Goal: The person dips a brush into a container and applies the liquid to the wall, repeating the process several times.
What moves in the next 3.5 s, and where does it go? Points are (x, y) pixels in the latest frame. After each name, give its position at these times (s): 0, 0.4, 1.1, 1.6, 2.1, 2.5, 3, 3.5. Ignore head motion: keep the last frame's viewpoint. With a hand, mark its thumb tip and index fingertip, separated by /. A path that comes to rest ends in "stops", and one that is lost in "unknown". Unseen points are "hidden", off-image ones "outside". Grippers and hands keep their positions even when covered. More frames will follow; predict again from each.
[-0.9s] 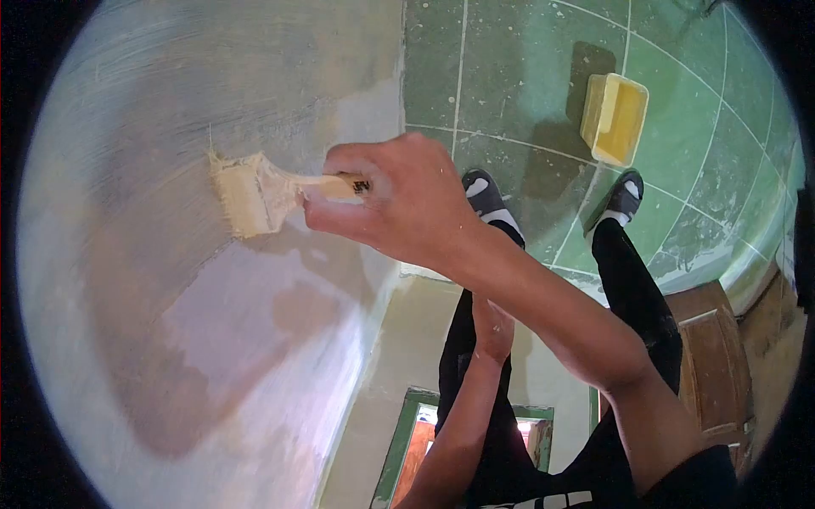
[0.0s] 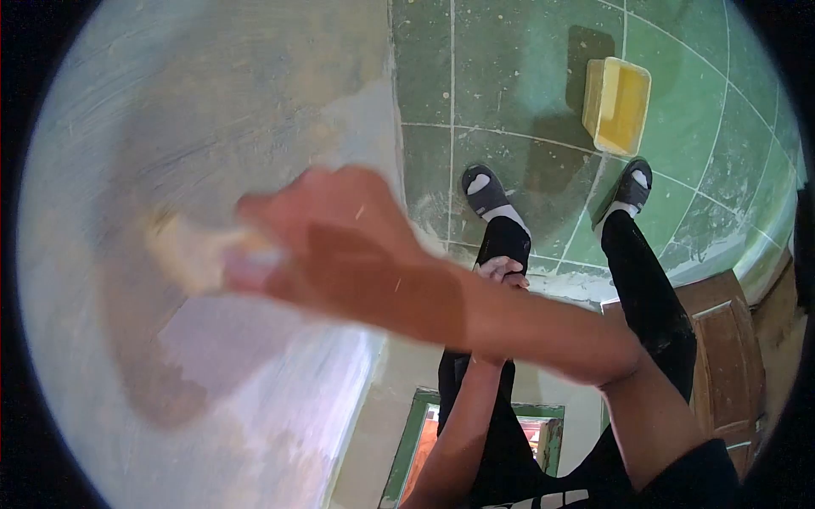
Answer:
wooden-handled paintbrush: (210, 252) (361, 114) (326, 148) (355, 124) (666, 135) (636, 99) (630, 92) (652, 130)
left hand: (467, 278)/(498, 257) (468, 272)/(501, 258) (464, 272)/(494, 251) (474, 269)/(505, 256) (532, 265)/(556, 250) (553, 256)/(575, 242) (562, 257)/(583, 242) (562, 254)/(582, 241)
right hand: (250, 260)/(283, 216) (372, 117)/(393, 108) (354, 149)/(369, 141) (375, 130)/(403, 126) (680, 158)/(683, 166) (647, 110)/(649, 111) (639, 103)/(641, 104) (678, 157)/(678, 147)

